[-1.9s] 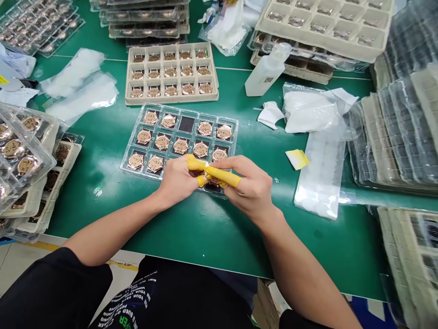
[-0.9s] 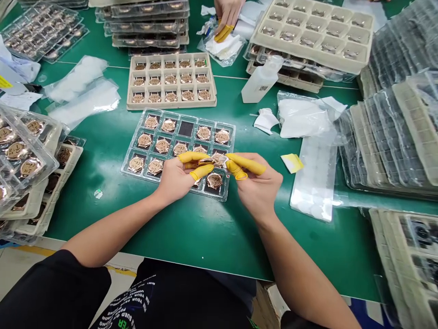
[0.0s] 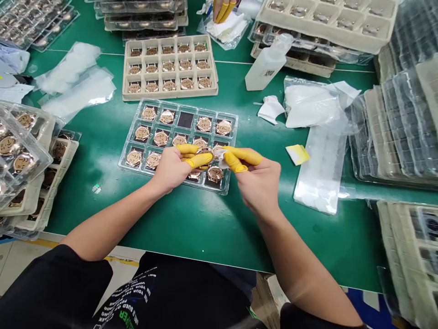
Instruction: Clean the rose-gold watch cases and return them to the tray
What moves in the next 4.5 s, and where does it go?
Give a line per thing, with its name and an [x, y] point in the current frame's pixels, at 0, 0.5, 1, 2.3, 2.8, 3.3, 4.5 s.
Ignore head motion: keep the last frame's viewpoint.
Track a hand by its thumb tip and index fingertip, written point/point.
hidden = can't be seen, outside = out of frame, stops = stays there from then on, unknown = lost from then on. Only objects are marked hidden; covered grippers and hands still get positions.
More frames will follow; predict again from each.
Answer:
rose-gold watch case: [212, 155] [212, 161] [211, 158] hidden [187, 119] stops
rose-gold watch case: [204, 124] [204, 124] [204, 124] hidden [209, 154] [212, 156] [211, 160]
small white wiping cloth: [220, 154] [219, 165] [218, 167] [243, 146] [239, 141] [222, 179] [221, 155]
left hand: [218, 163]/[210, 156] [218, 168]/[213, 159] [217, 165]/[204, 154] [196, 125]/[196, 117] [221, 163]/[215, 152] [218, 163]/[215, 152] [211, 170]/[217, 162]
right hand: [225, 156]/[222, 152] [224, 164]/[218, 161] [217, 161]/[216, 156] [249, 145]/[248, 142] [243, 158]/[241, 146] [237, 158]/[235, 154] [220, 165]/[221, 158]

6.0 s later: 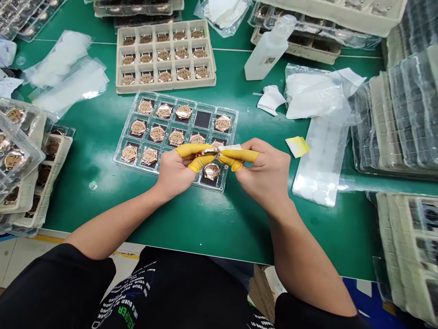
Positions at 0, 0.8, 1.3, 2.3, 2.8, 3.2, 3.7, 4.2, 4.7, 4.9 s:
rose-gold watch case: [209, 152] [203, 146] [209, 154] [211, 152] [208, 144] [212, 149] [199, 119] [201, 120] [204, 122] [204, 122]
rose-gold watch case: [222, 122] [222, 122] [222, 122] [222, 122] [222, 122] [222, 122] [222, 122] [227, 122] [219, 157] [218, 157]
small white wiping cloth: [231, 148] [235, 143] [226, 146] [220, 157] [219, 154] [238, 147] [266, 135] [265, 136] [232, 149] [232, 147]
left hand: [212, 160]/[212, 149] [210, 154]/[207, 143] [209, 160]/[212, 152] [221, 164]/[211, 151] [216, 155]/[207, 144] [218, 160]/[212, 147] [199, 115]/[202, 109] [216, 126]/[220, 119] [227, 165]/[220, 152] [224, 163]/[222, 153]
right hand: [227, 156]/[220, 153] [232, 152]/[227, 155] [224, 158]/[214, 156] [213, 156]/[216, 149] [216, 154]/[218, 152] [203, 164]/[204, 163] [266, 132]/[276, 123] [263, 137]/[269, 125] [237, 155]/[238, 148] [241, 155]/[230, 149]

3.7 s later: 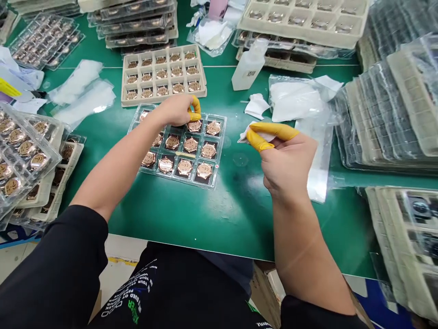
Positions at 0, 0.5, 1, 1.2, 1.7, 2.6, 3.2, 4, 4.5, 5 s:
rose-gold watch case: [213, 128] [216, 127] [204, 154] [203, 154] [200, 157] [192, 143] [197, 148] [203, 146] [200, 150] [196, 144]
small white wiping cloth: [245, 135] [249, 137] [215, 147] [216, 147] [213, 148] [228, 146] [211, 149] [213, 148] [211, 149] [217, 146]
left hand: [194, 122]/[196, 117] [209, 131]/[213, 125] [215, 162]/[209, 152] [212, 161]/[211, 153] [209, 164]/[211, 156] [205, 150]/[203, 144] [204, 155]/[201, 147] [205, 156]/[204, 149] [204, 160]/[207, 150] [205, 150]/[198, 144]
right hand: [245, 133]/[253, 125] [248, 138]/[251, 127] [221, 153]/[218, 146] [225, 153]/[213, 147] [218, 156]/[208, 151] [222, 145]/[222, 148] [215, 152]/[209, 152] [210, 150]/[211, 149] [215, 154]/[208, 151] [213, 149]/[212, 149]

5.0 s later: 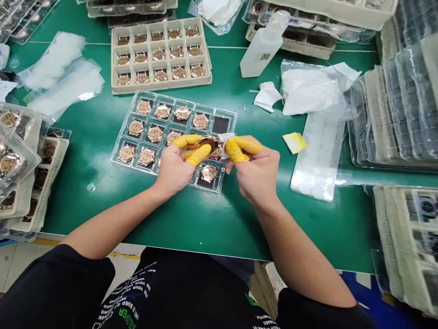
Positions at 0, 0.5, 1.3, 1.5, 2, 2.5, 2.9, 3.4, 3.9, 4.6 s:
rose-gold watch case: [207, 144] [208, 149] [206, 151] [205, 153] [211, 154] [216, 144] [225, 125] [213, 110] stops
small white wiping cloth: [226, 143] [258, 129] [220, 143] [216, 151] [237, 139] [250, 118] [249, 117] [228, 130] [251, 117] [258, 110]
left hand: [214, 150]/[204, 141] [211, 151]/[205, 143] [212, 156]/[202, 147] [212, 157]/[203, 147] [218, 158]/[209, 149] [217, 139]/[222, 130] [213, 116]/[226, 113] [130, 118]/[130, 105] [130, 137]/[136, 122] [93, 94]/[96, 102]
right hand: [222, 147]/[220, 147] [258, 125]/[255, 130] [218, 154]/[215, 150] [212, 157]/[212, 154] [233, 140]/[234, 141] [249, 116]/[248, 118] [249, 116]/[245, 117] [221, 130]/[224, 132] [253, 125]/[255, 111] [263, 114]/[255, 115]

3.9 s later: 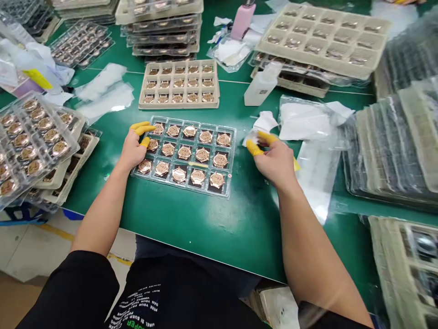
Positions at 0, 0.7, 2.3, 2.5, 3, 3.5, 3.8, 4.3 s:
rose-gold watch case: [217, 180] [217, 180] [217, 180] [217, 180] hidden hidden hidden [208, 167]
small white wiping cloth: [250, 138] [260, 131] [281, 103] [244, 139] [224, 161] [223, 168] [240, 168] [257, 149]
clear plastic tray of watch cases: [184, 154] [179, 138] stops
left hand: [147, 141]/[153, 130] [126, 106]/[127, 112] [132, 113]/[134, 122] [202, 141]/[203, 139] [220, 162]/[214, 153] [220, 163]/[214, 151] [233, 181]/[227, 166] [208, 168]/[199, 164]
right hand: [251, 144]/[255, 134] [260, 137]/[255, 136] [301, 96]/[300, 108] [267, 133]/[264, 137] [232, 162]/[234, 152] [214, 176]/[218, 175] [233, 167]/[236, 166] [252, 145]/[261, 142]

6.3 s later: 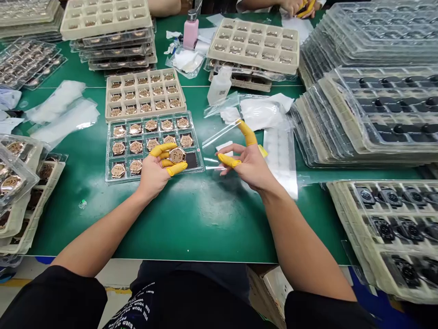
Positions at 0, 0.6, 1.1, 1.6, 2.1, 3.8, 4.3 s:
rose-gold watch case: [177, 156] [180, 156] [179, 156] [190, 176] [188, 177] [186, 190] [189, 171]
clear sheet of protective film discs: [224, 148] [212, 169] [237, 167] [218, 186] [227, 189] [222, 188] [205, 184]
left hand: [188, 167]/[175, 146] [188, 160]/[178, 146] [190, 170]/[177, 147] [195, 201]/[193, 169] [193, 199]/[189, 169] [190, 214]/[184, 175] [196, 193]/[190, 162]
right hand: [216, 158]/[224, 130] [210, 178]/[209, 155] [240, 155]/[237, 143] [211, 169]/[221, 149] [217, 159]/[223, 166] [221, 183]/[223, 179] [198, 177]/[202, 167]

